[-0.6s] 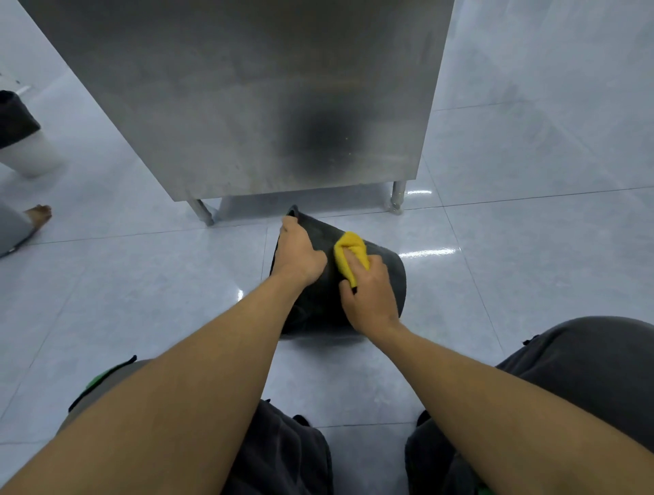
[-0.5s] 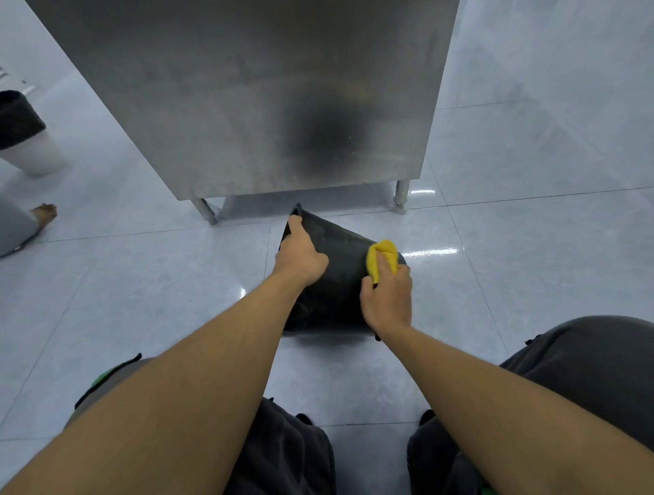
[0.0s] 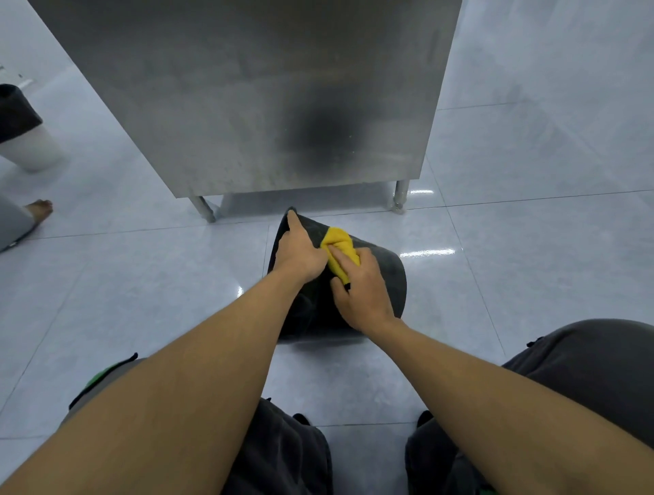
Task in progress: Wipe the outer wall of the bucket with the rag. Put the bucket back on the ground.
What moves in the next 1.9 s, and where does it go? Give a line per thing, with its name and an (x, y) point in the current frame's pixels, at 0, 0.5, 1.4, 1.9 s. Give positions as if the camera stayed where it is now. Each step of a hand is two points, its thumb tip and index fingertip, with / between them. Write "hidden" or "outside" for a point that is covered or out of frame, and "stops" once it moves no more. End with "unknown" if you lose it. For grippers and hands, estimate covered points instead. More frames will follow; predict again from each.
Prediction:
black plastic bucket: (329, 284) (304, 251) (318, 259) (323, 259)
yellow rag: (340, 250) (401, 241) (385, 238) (387, 242)
left hand: (318, 250)/(288, 210) (340, 255)/(343, 225) (367, 305)/(367, 302) (361, 310)/(356, 304)
right hand: (335, 275)/(334, 243) (383, 252)/(399, 233) (362, 249)/(360, 228) (372, 269)/(372, 271)

